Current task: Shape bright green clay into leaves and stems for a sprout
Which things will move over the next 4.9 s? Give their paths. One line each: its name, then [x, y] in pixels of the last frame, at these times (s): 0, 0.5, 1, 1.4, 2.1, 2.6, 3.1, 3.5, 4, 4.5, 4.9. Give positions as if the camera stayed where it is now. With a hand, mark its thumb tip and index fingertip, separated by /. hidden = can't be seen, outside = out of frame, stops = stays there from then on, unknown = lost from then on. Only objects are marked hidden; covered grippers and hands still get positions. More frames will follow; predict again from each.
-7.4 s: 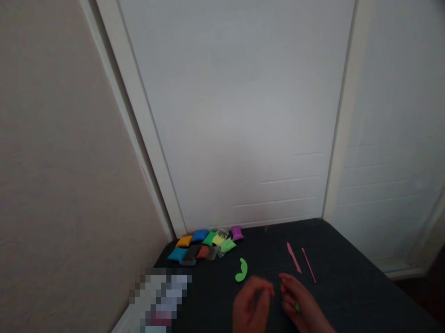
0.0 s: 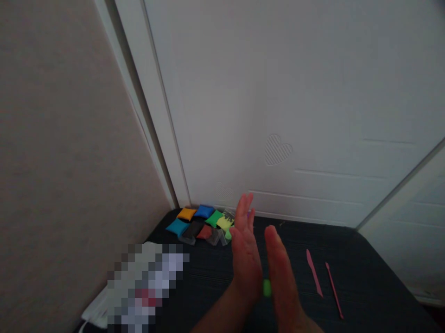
small bright green clay piece: [267, 288] [269, 288] [266, 293] [270, 291] [266, 298] [269, 287] [269, 269] [280, 271] [288, 272] [291, 268] [290, 282]
left hand: [227, 226]/[246, 197] [219, 238]/[236, 202] [209, 253]/[229, 204] [216, 265]/[240, 207] [219, 266]/[247, 208] [219, 247]/[246, 205] [225, 217]/[241, 199] [261, 262]/[261, 234] [205, 260]/[194, 243] [289, 284]/[289, 264] [286, 291]/[288, 276]

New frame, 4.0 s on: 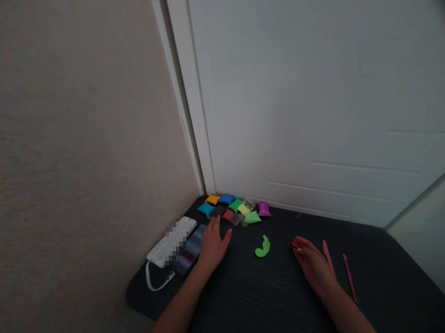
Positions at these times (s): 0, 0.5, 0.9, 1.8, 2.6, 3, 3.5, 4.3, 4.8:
small bright green clay piece: [300, 249] [302, 242] [300, 252] [290, 245] [291, 249] [289, 251] [289, 250] [289, 246] [289, 241]
left hand: [229, 230]/[221, 217] [299, 251]/[300, 237] [296, 258]/[298, 248] [290, 247]/[294, 244] [294, 252]/[295, 250] [296, 254]/[296, 253] [294, 253]/[295, 252] [293, 248]/[296, 250] [289, 245]/[288, 240]
right hand: [299, 248]/[299, 240] [305, 236]/[302, 237] [301, 240]/[300, 249] [294, 252]/[289, 241] [292, 254]/[286, 244] [291, 257]/[284, 246] [292, 257]/[284, 245] [290, 258]/[285, 242] [293, 245]/[289, 245]

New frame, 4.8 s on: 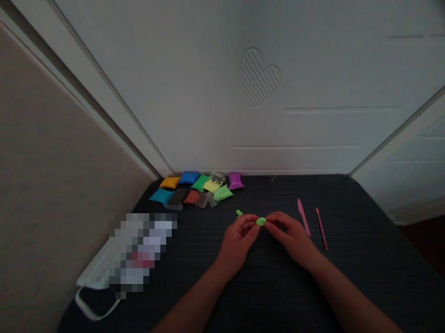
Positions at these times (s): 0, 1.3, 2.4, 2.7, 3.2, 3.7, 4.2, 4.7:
small bright green clay piece: [261, 221] [261, 226] [261, 234] [262, 236] [262, 238] [263, 235] [265, 233] [265, 232]
left hand: [261, 227]/[260, 220] [259, 229]/[260, 231] [263, 234]/[266, 233] [264, 237]/[266, 235] [263, 239]/[264, 239] [260, 234]/[262, 231] stops
right hand: [266, 225]/[262, 224] [262, 236]/[254, 226] [262, 239]/[254, 228] [263, 240]/[253, 230] [261, 243]/[250, 232] [263, 241]/[254, 228] [265, 238]/[258, 226] [265, 237]/[259, 226]

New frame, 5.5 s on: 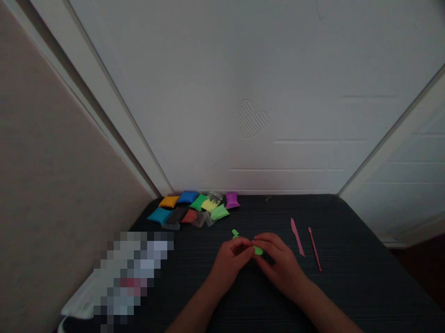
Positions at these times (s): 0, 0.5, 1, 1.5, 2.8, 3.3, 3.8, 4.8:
left hand: [255, 250]/[256, 250] [257, 250]/[256, 249] [257, 251]/[258, 252] [258, 254]/[261, 254] [256, 253]/[259, 255] [258, 255]/[260, 255] [258, 257]/[260, 256] [259, 259]/[262, 257]

